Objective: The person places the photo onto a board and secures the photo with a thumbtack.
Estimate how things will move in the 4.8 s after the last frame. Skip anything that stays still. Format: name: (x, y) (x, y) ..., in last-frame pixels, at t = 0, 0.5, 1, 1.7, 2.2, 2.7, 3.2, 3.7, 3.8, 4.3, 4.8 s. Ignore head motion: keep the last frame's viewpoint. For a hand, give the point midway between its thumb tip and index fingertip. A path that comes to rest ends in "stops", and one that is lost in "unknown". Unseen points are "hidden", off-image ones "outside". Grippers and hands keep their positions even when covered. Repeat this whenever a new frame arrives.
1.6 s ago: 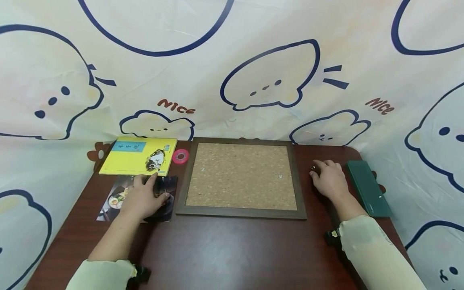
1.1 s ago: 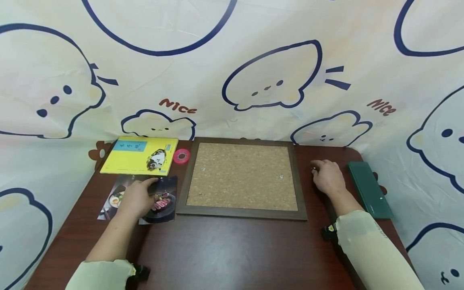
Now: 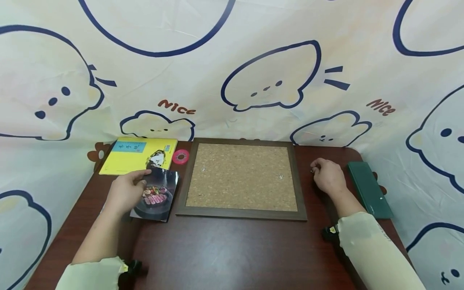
steak photo: (155, 195) (163, 188) (184, 184) (201, 182) (210, 180) (215, 177) stops
small thumbtack: (312, 169) (303, 167) (287, 167) (269, 165) (259, 164) (247, 164) (234, 162) (220, 160) stops
left hand: (141, 176) (149, 170) (170, 167) (188, 167) (197, 166) (203, 166) (206, 168) stops
right hand: (309, 167) (299, 165) (284, 164) (266, 164) (254, 163) (242, 163) (230, 161) (218, 159) (216, 159) stops

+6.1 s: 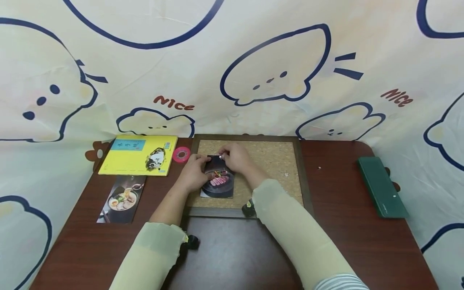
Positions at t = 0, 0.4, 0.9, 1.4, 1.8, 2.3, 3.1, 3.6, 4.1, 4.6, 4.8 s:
left hand: (207, 167) (207, 167) (207, 168) (207, 169) (205, 172) (202, 173) (180, 178) (161, 180) (145, 181) (131, 185) (127, 189)
right hand: (217, 154) (216, 158) (215, 160) (219, 158) (229, 161) (245, 167) (282, 171) (301, 171) (312, 168) (315, 165) (315, 165)

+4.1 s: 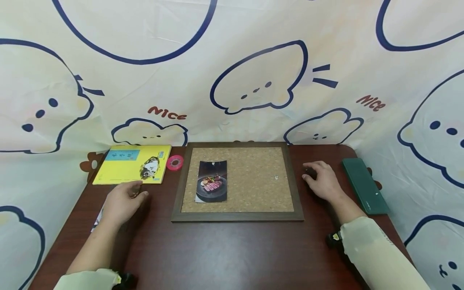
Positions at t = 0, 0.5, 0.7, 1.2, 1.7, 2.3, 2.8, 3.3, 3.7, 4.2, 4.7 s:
ramen bowl photo: (99, 217) (99, 217) (125, 205) (120, 208) (121, 209) (124, 205) (133, 197) (151, 191) (161, 185) (173, 182) (188, 181)
small thumbtack: (306, 170) (306, 170) (306, 170) (306, 170) (307, 169) (306, 170) (303, 169) (300, 168) (292, 167) (284, 167) (276, 166)
left hand: (139, 188) (125, 193) (121, 196) (114, 200) (108, 203) (112, 195) (123, 186) (141, 181) (153, 177) (166, 174) (180, 173)
right hand: (300, 170) (303, 167) (303, 168) (303, 169) (304, 169) (303, 169) (300, 168) (296, 167) (289, 167) (280, 166) (273, 166)

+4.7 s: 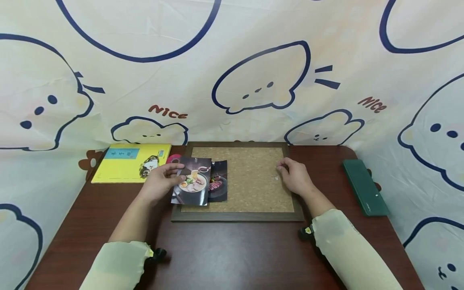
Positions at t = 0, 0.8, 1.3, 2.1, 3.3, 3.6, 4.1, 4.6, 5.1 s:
ramen bowl photo: (192, 181) (215, 178) (230, 180) (242, 180) (247, 180) stops
small thumbtack: (277, 167) (265, 164) (255, 162) (249, 162) stops
left hand: (181, 173) (204, 168) (218, 170) (230, 171) (234, 172) stops
right hand: (273, 166) (260, 165) (251, 162) (244, 160) stops

